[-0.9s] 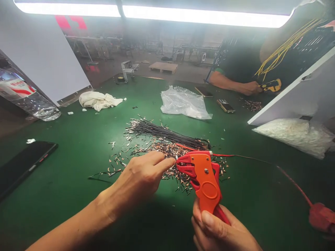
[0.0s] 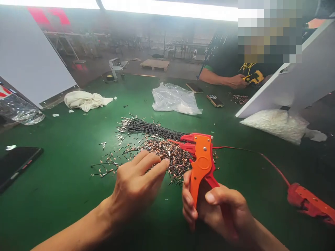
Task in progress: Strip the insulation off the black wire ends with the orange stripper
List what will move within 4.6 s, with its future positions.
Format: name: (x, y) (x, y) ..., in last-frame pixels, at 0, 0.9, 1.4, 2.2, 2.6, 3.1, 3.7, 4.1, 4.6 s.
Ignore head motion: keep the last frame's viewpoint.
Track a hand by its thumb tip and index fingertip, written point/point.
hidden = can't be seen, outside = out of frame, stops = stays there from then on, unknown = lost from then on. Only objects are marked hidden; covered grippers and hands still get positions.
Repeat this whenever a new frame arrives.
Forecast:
orange and red wire stripper: (203, 167) (231, 147) (228, 139) (213, 167) (216, 169) (207, 169) (204, 176) (202, 171) (199, 179)
thin black wire: (127, 165) (115, 165) (112, 168) (130, 164) (129, 163) (124, 165) (120, 166) (120, 166) (119, 177)
left hand: (161, 166)/(168, 166) (158, 158)/(161, 159) (156, 155)/(159, 156) (168, 180)/(179, 175) (166, 169)/(173, 167) (157, 161)/(165, 159) (155, 159)/(163, 156) (155, 163)/(166, 158) (161, 175)/(170, 169)
right hand: (212, 201)/(191, 185) (226, 166)/(213, 160) (236, 151)/(240, 146) (224, 198)/(193, 168) (225, 203)/(190, 175) (217, 200)/(189, 173) (216, 206)/(183, 188) (209, 207)/(185, 191) (199, 213)/(181, 192)

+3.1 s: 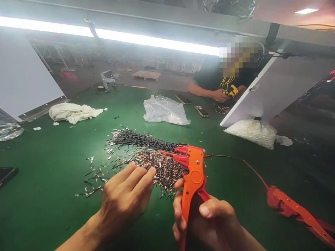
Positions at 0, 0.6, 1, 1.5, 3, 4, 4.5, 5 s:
orange and red wire stripper: (195, 181) (193, 188) (191, 183) (188, 192) (185, 193) (193, 182) (201, 179) (201, 179)
thin black wire: (114, 183) (110, 184) (111, 184) (109, 197) (107, 215) (124, 206) (133, 195) (134, 189)
left hand: (149, 176)/(156, 173) (147, 174)/(154, 170) (146, 178)/(157, 173) (152, 190)/(161, 184) (172, 209)/(171, 196) (168, 205)/(171, 192) (175, 218)/(182, 208) (180, 225)/(170, 235)
right hand: (205, 212)/(179, 186) (204, 218)/(173, 203) (198, 220)/(175, 206) (188, 228)/(172, 206) (184, 218)/(175, 222) (189, 198)/(179, 202) (186, 202)/(183, 193) (184, 201)/(184, 195)

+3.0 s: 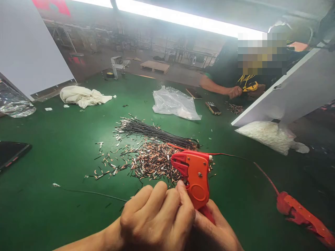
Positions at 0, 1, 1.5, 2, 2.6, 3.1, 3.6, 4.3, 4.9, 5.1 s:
orange and red wire stripper: (197, 187) (206, 177) (214, 175) (215, 175) (214, 178) (210, 189) (209, 192) (203, 195) (203, 192) (203, 188)
thin black wire: (118, 199) (134, 192) (143, 183) (143, 176) (143, 171) (134, 147) (136, 149) (137, 151) (135, 151) (135, 149)
left hand: (186, 201)/(184, 188) (181, 197)/(183, 184) (187, 211)/(193, 201) (191, 217)/(179, 226) (194, 188)/(185, 202) (160, 150)/(163, 154) (161, 151)/(163, 157) (164, 158)/(166, 163) (168, 157)/(168, 167) (168, 156)/(167, 169)
right hand: (197, 212)/(184, 213) (201, 192)/(189, 195) (199, 196)/(193, 186) (196, 195)/(194, 189) (198, 205)/(190, 197) (209, 240)/(192, 220) (206, 248)/(191, 224) (201, 248)/(189, 228) (201, 224)/(189, 220) unknown

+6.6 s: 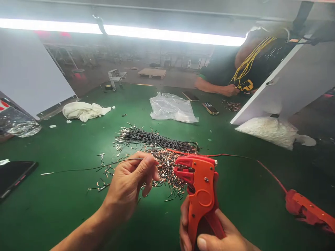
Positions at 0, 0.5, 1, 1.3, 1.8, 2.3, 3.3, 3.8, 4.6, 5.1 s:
orange and red wire stripper: (203, 197) (202, 203) (200, 204) (199, 203) (200, 202) (201, 198) (203, 202) (204, 201) (203, 201) (207, 196)
thin black wire: (104, 166) (116, 166) (126, 166) (124, 165) (125, 165) (125, 167) (116, 171) (109, 174) (99, 183) (100, 180)
left hand: (156, 157)/(156, 168) (163, 162)/(160, 176) (163, 163)/(161, 175) (164, 166)/(159, 180) (166, 167)/(159, 180) (167, 165)/(161, 178) (166, 168)/(162, 181) (167, 171)/(164, 184) (163, 177)/(166, 186) (163, 177)/(166, 188)
right hand: (201, 243)/(185, 223) outside/(183, 233) outside/(182, 233) outside/(186, 238) (197, 244)/(191, 238) (204, 234)/(187, 228) (205, 244)/(189, 240) (205, 244)/(192, 243) (206, 242)/(192, 238) unknown

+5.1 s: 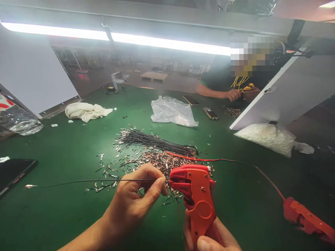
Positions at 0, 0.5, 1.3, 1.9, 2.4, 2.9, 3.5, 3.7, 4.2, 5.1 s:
orange and red wire stripper: (205, 200) (209, 196) (213, 184) (215, 181) (203, 187) (180, 200) (191, 181) (187, 178) (199, 171) (193, 171)
thin black wire: (99, 180) (125, 180) (104, 187) (131, 186) (133, 205) (128, 196) (128, 179) (127, 179) (128, 179) (126, 182)
left hand: (162, 179)/(164, 190) (161, 174)/(157, 207) (152, 174)/(161, 171) (171, 194)/(178, 190) (176, 216)/(181, 211) (174, 212)/(177, 222) (171, 194)/(172, 194) (170, 195)/(173, 196) (169, 197)/(178, 193) (180, 212)/(177, 214)

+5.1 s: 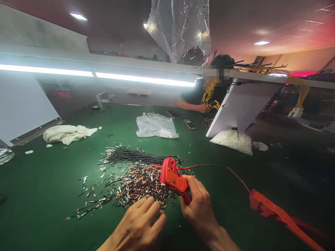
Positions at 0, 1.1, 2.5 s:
orange and red wire stripper: (175, 181) (174, 178) (183, 179)
thin black wire: (112, 200) hidden (103, 179)
left hand: (163, 220)/(162, 224) (143, 201)/(157, 201) (134, 181)/(139, 177)

